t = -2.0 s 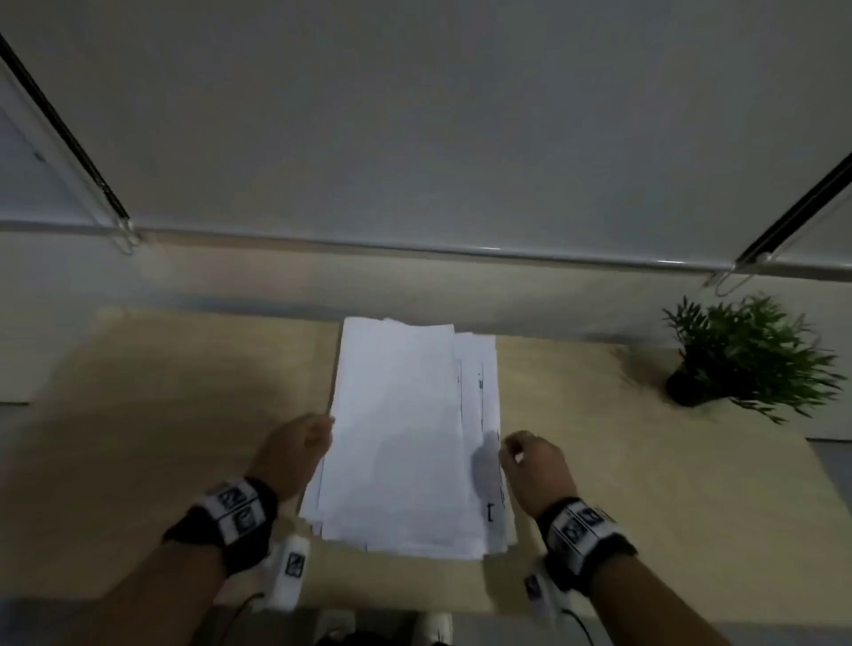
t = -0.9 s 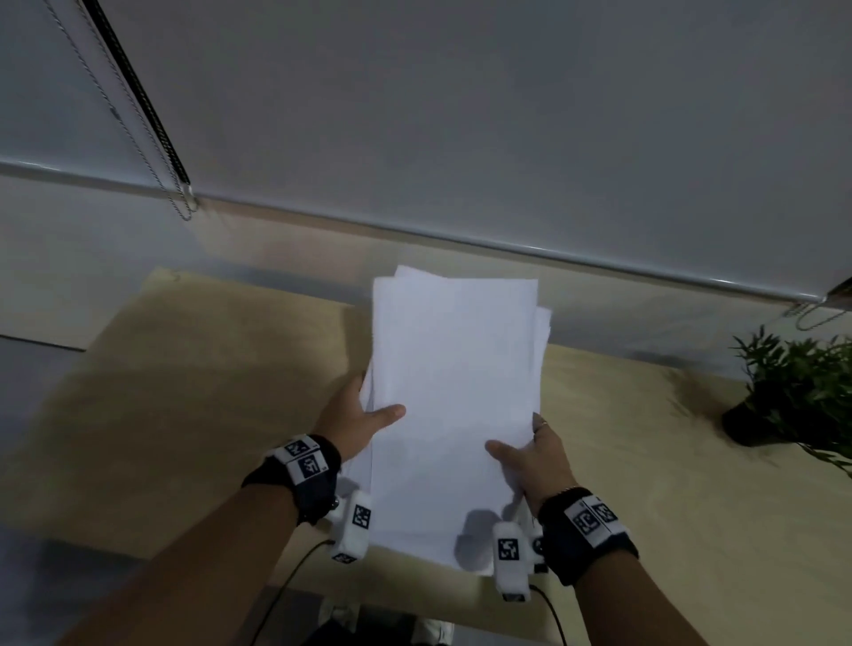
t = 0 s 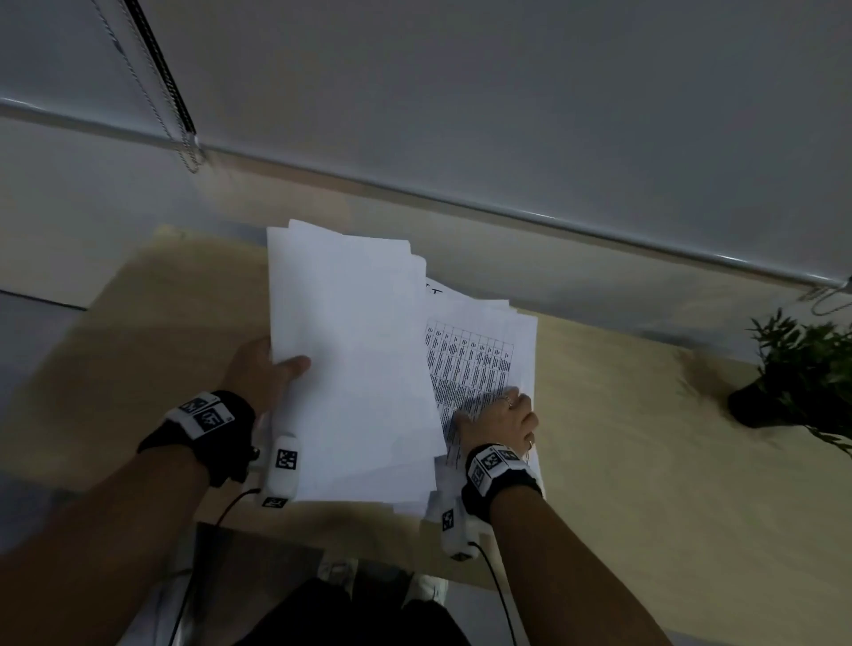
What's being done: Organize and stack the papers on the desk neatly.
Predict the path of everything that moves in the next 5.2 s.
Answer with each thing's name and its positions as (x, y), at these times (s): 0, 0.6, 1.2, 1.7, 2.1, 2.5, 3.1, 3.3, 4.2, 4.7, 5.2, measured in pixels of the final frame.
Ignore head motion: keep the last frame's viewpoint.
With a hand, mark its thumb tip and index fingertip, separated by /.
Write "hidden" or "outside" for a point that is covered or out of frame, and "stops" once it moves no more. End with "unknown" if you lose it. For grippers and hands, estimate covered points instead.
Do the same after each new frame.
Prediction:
stack of white printed papers: (366, 370) (343, 376) (449, 357) (420, 406) (398, 369) (416, 270) (424, 315) (369, 282) (266, 299) (264, 294) (275, 308)
left hand: (308, 357)/(302, 345) (268, 362)/(262, 352) (321, 365)/(306, 354) (352, 357)/(337, 357) (341, 368)/(341, 340) (321, 310)/(324, 318) (362, 333)/(351, 351) (312, 317)/(291, 346) (238, 342)/(233, 345) (239, 335)/(234, 344) (242, 347)/(237, 348)
right hand: (456, 412)/(515, 391) (475, 402)/(485, 403) (573, 346)/(582, 356) (475, 392)/(498, 374) (439, 385)/(496, 357) (474, 317)/(484, 304) (457, 391)/(499, 379) (495, 429)/(537, 431) (466, 417)/(508, 413) (459, 422)/(493, 411) (455, 419)/(476, 420)

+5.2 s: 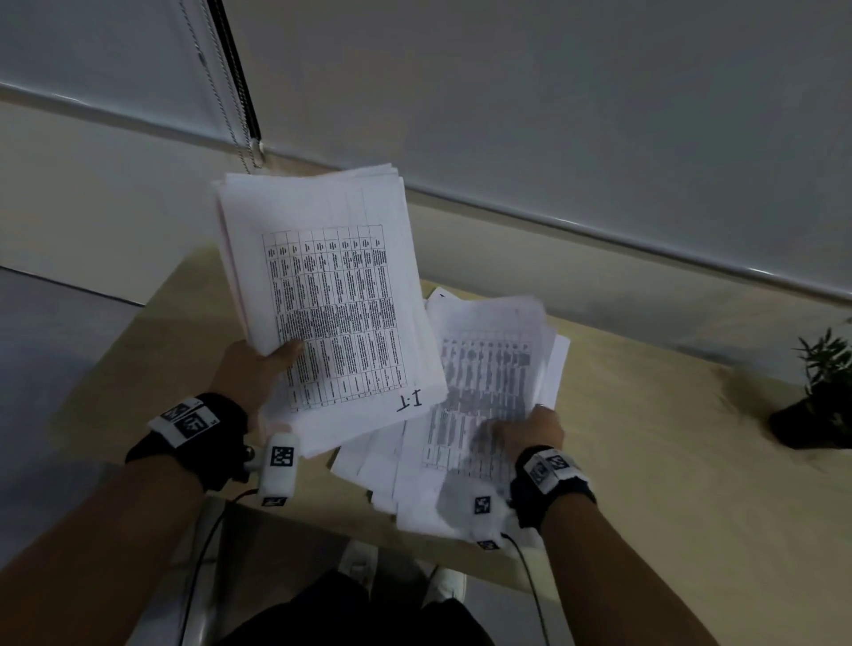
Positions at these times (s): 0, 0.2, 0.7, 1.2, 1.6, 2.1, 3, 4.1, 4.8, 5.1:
stack of white printed papers: (333, 306) (381, 370) (436, 393) (383, 371) (370, 365) (363, 379) (414, 413) (402, 409) (434, 374) (396, 399)
left hand: (302, 342)/(295, 343) (339, 385)/(322, 388) (360, 367)/(350, 374) (339, 358)/(333, 341) (325, 357)/(319, 344) (319, 370)/(315, 359) (351, 367)/(328, 371) (334, 389)/(304, 363) (345, 378)/(332, 374) (354, 382)/(324, 364)
right hand: (497, 423)/(517, 425) (565, 386)/(583, 389) (494, 378)/(518, 359) (489, 428)/(523, 411) (475, 425)/(522, 411) (497, 430)/(515, 415) (458, 396)/(475, 384) (485, 414)/(506, 417) (494, 375)/(516, 355) (453, 405)/(458, 395)

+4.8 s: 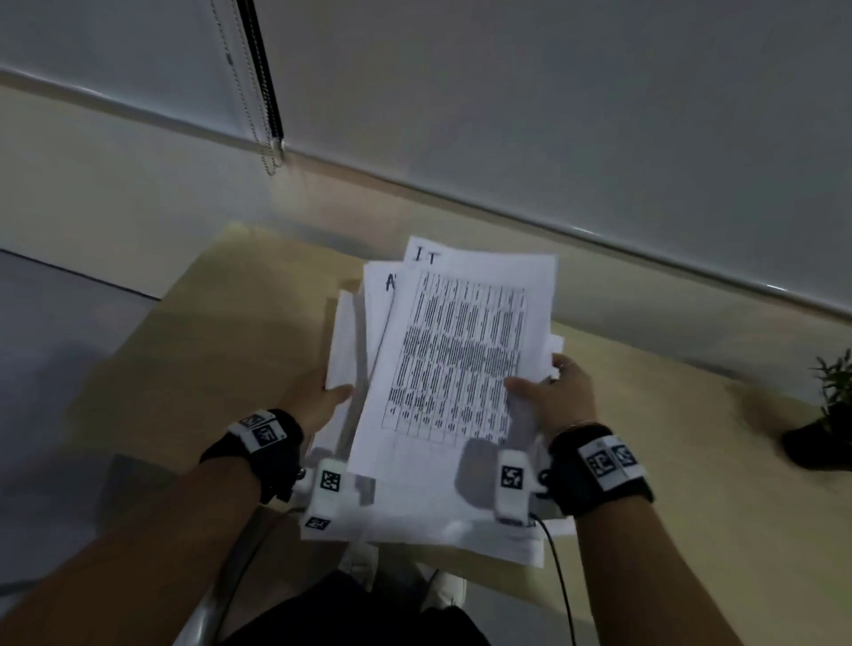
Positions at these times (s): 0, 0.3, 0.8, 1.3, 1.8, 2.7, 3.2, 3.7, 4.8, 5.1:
stack of white printed papers: (446, 380) (407, 403) (436, 278) (459, 333) (384, 288) (352, 352) (326, 353) (477, 381) (462, 427) (451, 423)
left hand: (357, 380)/(344, 375) (366, 384)/(336, 365) (353, 321)/(347, 289) (409, 345)/(401, 309) (339, 305)/(327, 328) (319, 353)/(312, 355) (289, 356)/(280, 356) (393, 398)/(358, 403) (383, 385)/(370, 375) (403, 373)/(384, 370)
right hand: (507, 383)/(529, 364) (464, 411)/(469, 401) (479, 321)/(493, 324) (504, 339)/(518, 327) (495, 424)/(564, 415) (504, 421)/(535, 436) (490, 423)/(506, 435) (594, 358)/(613, 355) (530, 418)/(550, 411) (511, 408)/(523, 386)

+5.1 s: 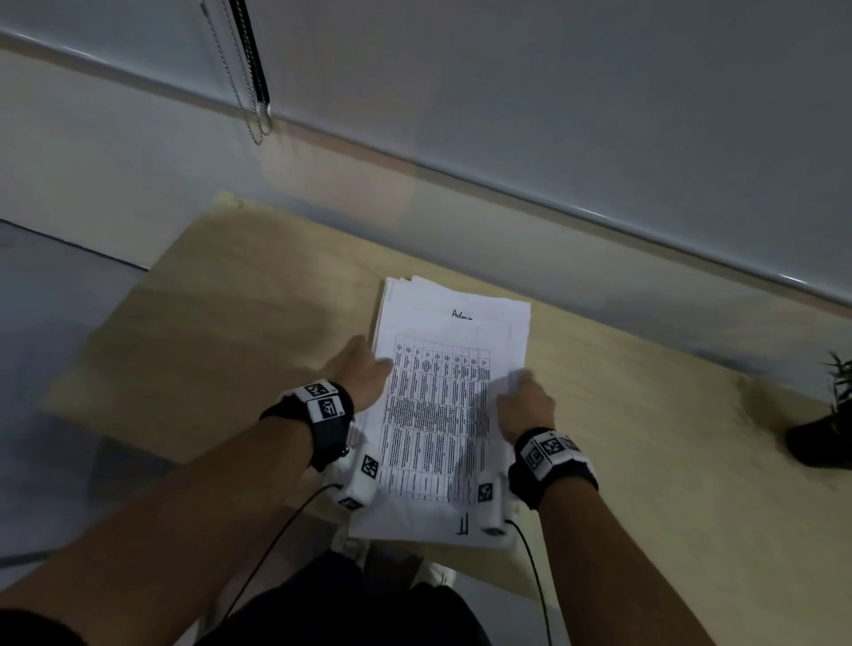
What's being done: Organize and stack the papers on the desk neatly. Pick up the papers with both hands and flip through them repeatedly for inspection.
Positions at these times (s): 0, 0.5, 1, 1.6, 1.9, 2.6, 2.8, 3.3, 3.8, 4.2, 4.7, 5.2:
stack of white printed papers: (442, 410) (440, 415) (497, 281) (485, 324) (480, 325) (473, 330) (481, 338) (486, 342) (487, 344) (491, 346) (490, 344) (500, 363)
left hand: (393, 358)/(374, 353) (406, 359)/(392, 351) (411, 276)/(409, 265) (406, 257)/(369, 225) (387, 213)/(394, 190) (429, 268)/(388, 201) (427, 276)/(405, 254) (384, 248)/(383, 209) (400, 222)/(406, 227) (399, 220)/(413, 226) (409, 217)/(420, 211) (440, 318)/(425, 263)
right hand: (504, 396)/(519, 374) (484, 396)/(510, 389) (569, 311)/(575, 317) (569, 292)/(625, 265) (601, 265)/(607, 251) (536, 304)/(582, 277) (557, 315)/(578, 314) (551, 328)/(614, 291) (616, 288)/(611, 289) (641, 288)/(654, 282) (618, 292)/(654, 277) (570, 343)/(601, 322)

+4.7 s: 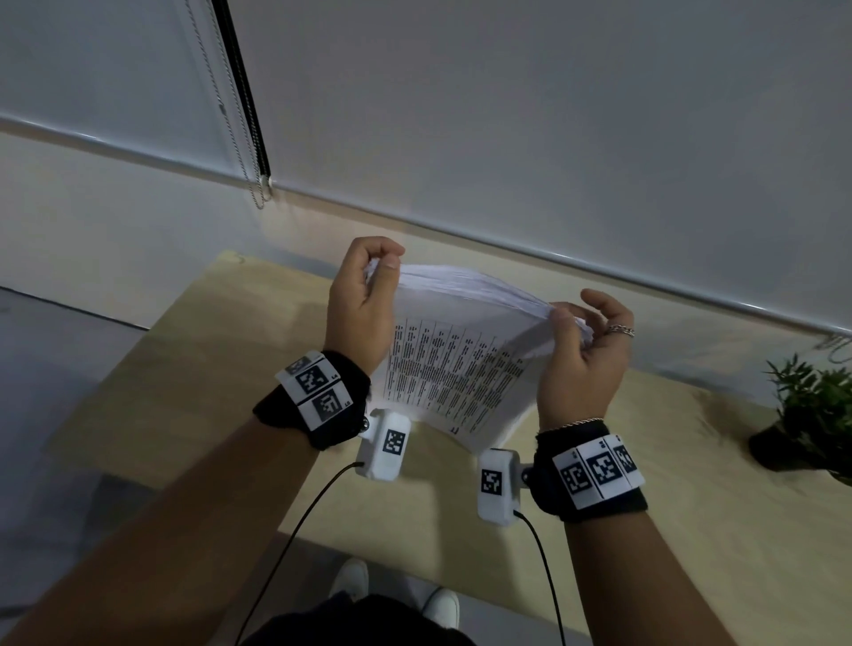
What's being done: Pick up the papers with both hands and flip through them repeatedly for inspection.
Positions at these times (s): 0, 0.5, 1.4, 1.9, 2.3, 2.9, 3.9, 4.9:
stack of white printed papers: (462, 357) (471, 373) (473, 358) (482, 375) (483, 374) (486, 372) (488, 379) (482, 372)
left hand: (390, 258)/(399, 253) (420, 340)/(405, 295) (431, 349)/(418, 318) (434, 347)/(418, 324) (399, 293)/(399, 272) (406, 275)/(409, 250) (442, 331)/(430, 301) (449, 351)/(445, 330)
right hand: (559, 309)/(585, 295) (526, 352)/(550, 334) (507, 374)/(531, 351) (517, 384)/(538, 358) (557, 343)/(590, 329) (581, 344)/(584, 333) (564, 361)/(605, 340) (517, 381)/(529, 371)

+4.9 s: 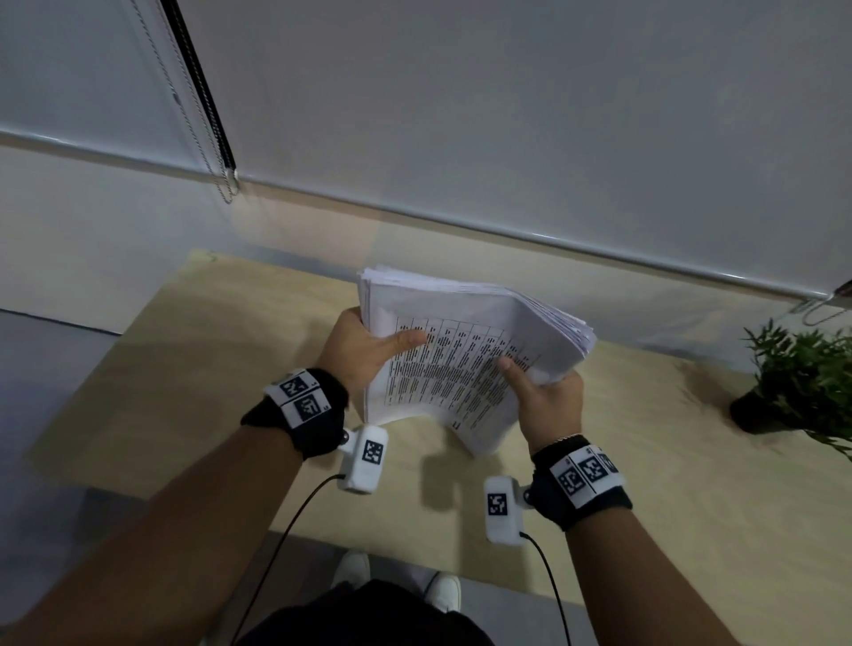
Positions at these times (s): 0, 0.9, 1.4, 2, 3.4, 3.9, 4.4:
stack of white printed papers: (462, 357) (440, 346) (439, 386) (440, 371) (442, 373) (442, 376) (423, 444)
left hand: (426, 338)/(421, 317) (342, 307)/(341, 298) (358, 380)/(351, 370) (349, 326)/(345, 311) (355, 352)/(326, 315) (357, 365)/(342, 351) (354, 398)/(330, 393)
right hand: (498, 363)/(510, 353) (525, 358)/(566, 331) (514, 409)/(532, 391) (538, 371)/(545, 361) (524, 388)/(544, 371) (525, 401)/(537, 388) (509, 433)/(529, 418)

